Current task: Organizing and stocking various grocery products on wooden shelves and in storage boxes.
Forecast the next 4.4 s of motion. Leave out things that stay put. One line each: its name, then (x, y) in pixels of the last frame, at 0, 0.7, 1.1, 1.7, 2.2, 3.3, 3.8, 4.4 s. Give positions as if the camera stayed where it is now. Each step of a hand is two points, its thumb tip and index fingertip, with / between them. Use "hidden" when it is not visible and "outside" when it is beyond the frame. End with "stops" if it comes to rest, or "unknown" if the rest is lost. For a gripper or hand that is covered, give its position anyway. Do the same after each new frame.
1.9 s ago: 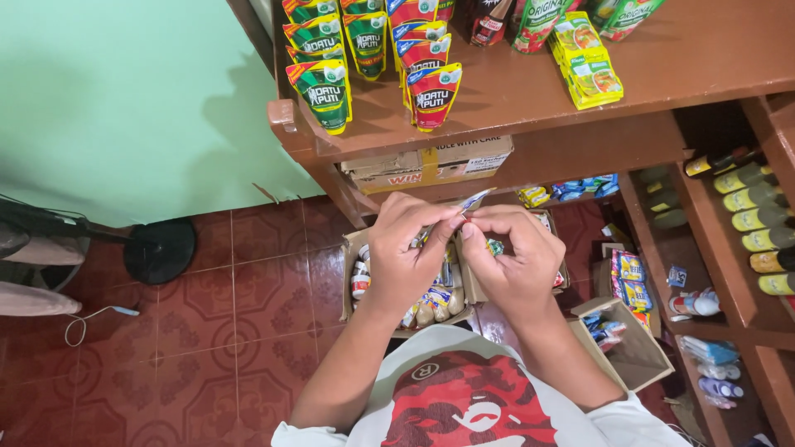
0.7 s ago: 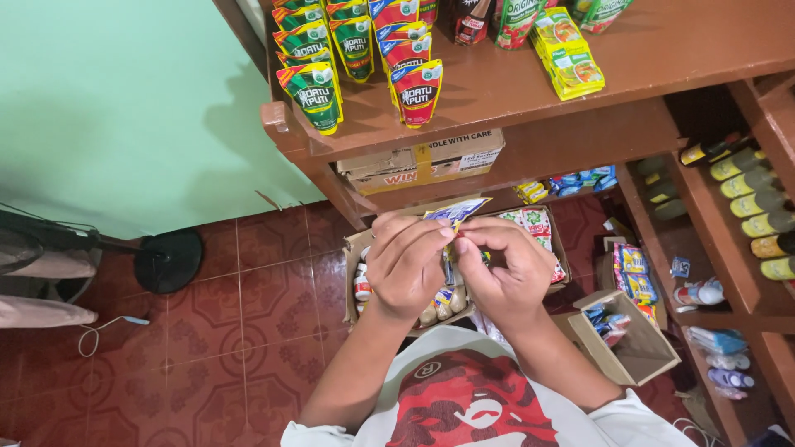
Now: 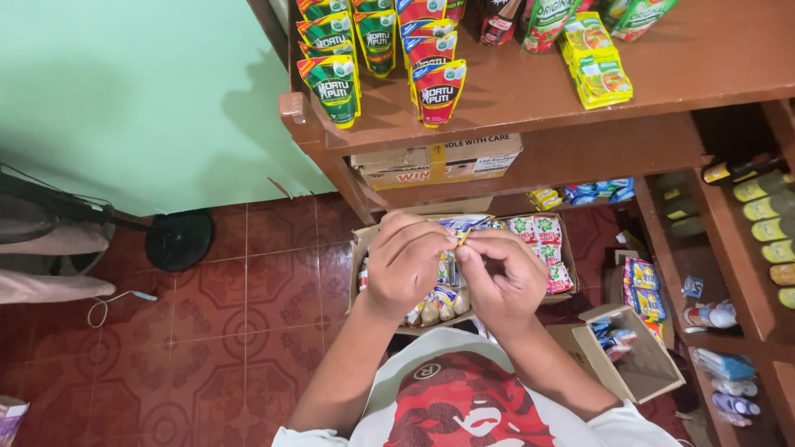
blue, white and yellow seasoning sachet: (462, 226) (388, 217) (366, 185) (326, 124) (331, 119) (338, 120) (337, 125) (340, 128)
small orange push pin: (461, 238) (390, 214) hidden hidden hidden (343, 108) (344, 110) hidden
left hand: (444, 235)/(446, 239) (388, 214)/(383, 209) (363, 181)/(360, 178) (336, 120)/(331, 117) (335, 111)/(329, 116) (340, 114)/(333, 118) (334, 133)/(323, 133) (337, 141)/(334, 140)
right hand: (461, 247)/(472, 243) (395, 221)/(398, 210) (367, 184)/(371, 171) (338, 120)/(341, 110) (347, 119)/(349, 108) (342, 115)/(347, 96) stops

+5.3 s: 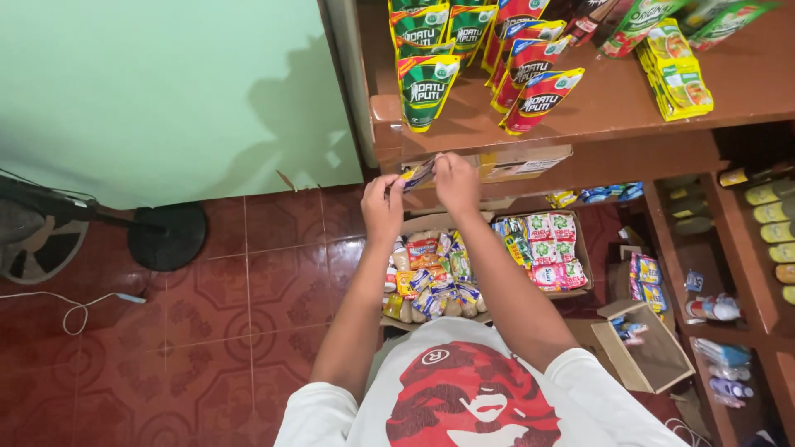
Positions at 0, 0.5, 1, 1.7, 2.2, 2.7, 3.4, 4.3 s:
blue, white and yellow seasoning sachet: (419, 175) (434, 198) (415, 184) (471, 187) (472, 186) (463, 193) (434, 183) (443, 167)
small orange push pin: hidden hidden hidden hidden hidden hidden (436, 173) (445, 156)
left hand: (400, 181)/(397, 179) (417, 185)/(410, 182) (408, 184)/(406, 185) (454, 198)/(452, 192) (454, 198)/(454, 190) (450, 199)/(451, 194) (430, 179)/(431, 175) (438, 159)/(438, 155)
right hand: (441, 159)/(441, 168) (465, 200)/(458, 208) (471, 205)/(463, 211) (466, 202)/(471, 206) (463, 201)/(469, 206) (459, 201)/(464, 208) (438, 181)/(447, 171) (444, 166)/(454, 155)

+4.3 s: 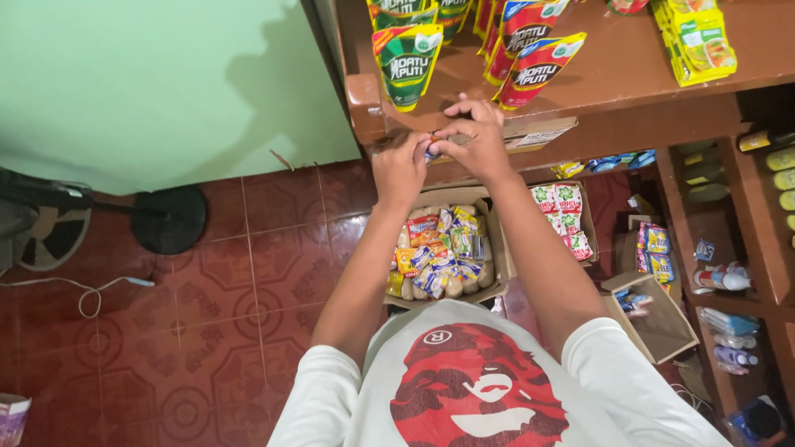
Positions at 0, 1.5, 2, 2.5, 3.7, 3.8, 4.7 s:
blue, white and yellow seasoning sachet: (431, 150) (439, 157) (441, 163) (440, 159) (424, 138) (436, 117) (436, 117)
left hand: (426, 142)/(425, 137) (426, 146)/(427, 139) (427, 150)/(429, 143) (426, 151)/(423, 146) (406, 166)/(388, 150) (406, 197)/(390, 182) (453, 206)/(468, 208)
right hand: (433, 149)/(443, 136) (433, 152)/(439, 140) (433, 156)/(442, 144) (432, 155)/(439, 128) (429, 144)/(432, 111) (437, 144)/(434, 109) (465, 219)/(458, 199)

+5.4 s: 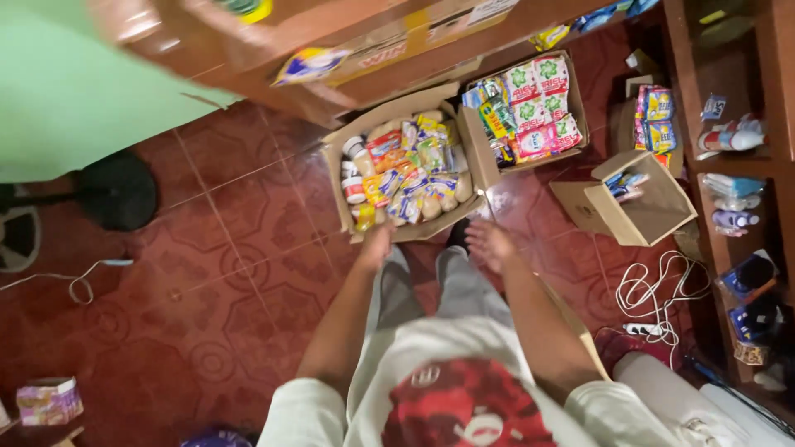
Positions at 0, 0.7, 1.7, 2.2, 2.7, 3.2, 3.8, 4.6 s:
blue, white and yellow seasoning sachet: hidden hidden (435, 192) (445, 216) (426, 208) (413, 196) (412, 191) (438, 197)
left hand: (392, 222)/(396, 230) (405, 178)/(395, 169) (424, 189)/(424, 189) (435, 206)/(438, 206) (411, 196)/(412, 194) (402, 189)/(398, 186) (392, 194)/(392, 199) (396, 192)/(402, 191)
right hand: (481, 222)/(470, 223) (419, 173)/(431, 168) (449, 193)/(448, 184) (465, 202)/(459, 201) (437, 187)/(434, 188) (430, 174)/(417, 179) (427, 167)/(414, 180) (453, 189)/(443, 175)

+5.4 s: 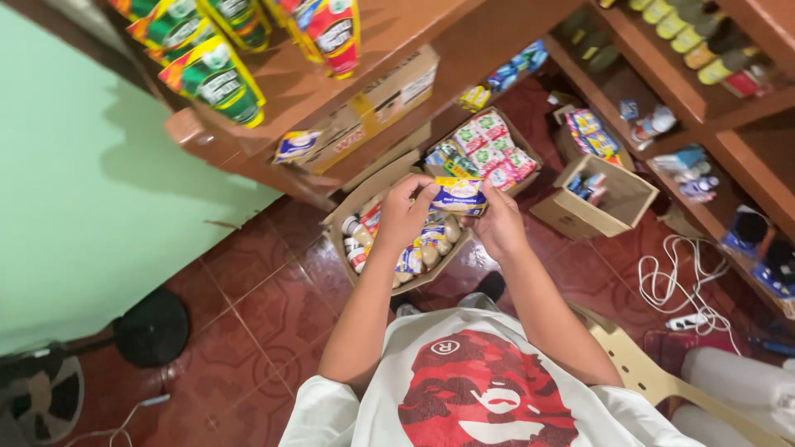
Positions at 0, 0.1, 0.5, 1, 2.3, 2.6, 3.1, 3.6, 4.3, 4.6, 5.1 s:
blue, white and yellow seasoning sachet: (458, 196) (479, 194) (564, 189) (686, 191) outside outside outside outside outside outside outside
left hand: (434, 186)/(433, 187) (458, 186)/(455, 187) (551, 179)/(545, 181) (678, 170)/(669, 173) outside outside outside outside outside outside outside
right hand: (489, 181)/(471, 184) (511, 184)/(492, 184) (602, 181)/(579, 177) (723, 195)/(692, 187) outside outside outside outside outside outside outside

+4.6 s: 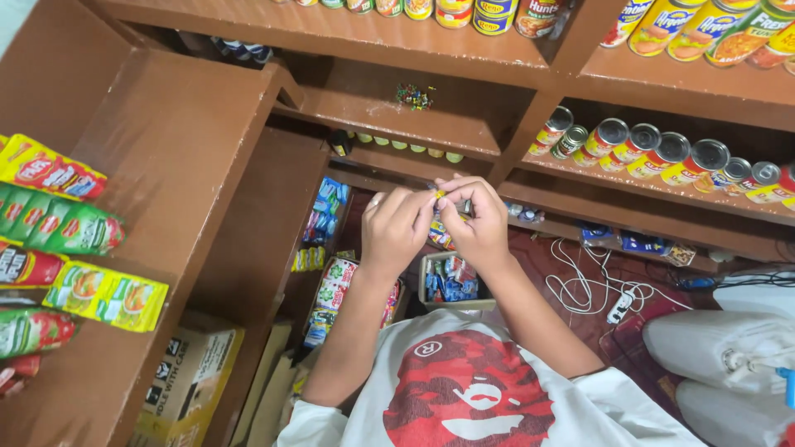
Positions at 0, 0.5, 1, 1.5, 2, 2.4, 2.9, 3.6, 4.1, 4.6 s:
blue, white and yellow seasoning sachet: (439, 204) (491, 280) (477, 357) outside outside outside outside outside outside outside
small green push pin: hidden hidden (472, 339) outside outside outside outside outside outside outside
left hand: (429, 200)/(429, 193) (483, 280)/(492, 274) (470, 359)/(471, 356) outside outside outside outside outside outside outside
right hand: (442, 199)/(450, 199) (491, 270)/(494, 270) (477, 347)/(481, 334) outside/(359, 446) outside outside outside outside outside outside

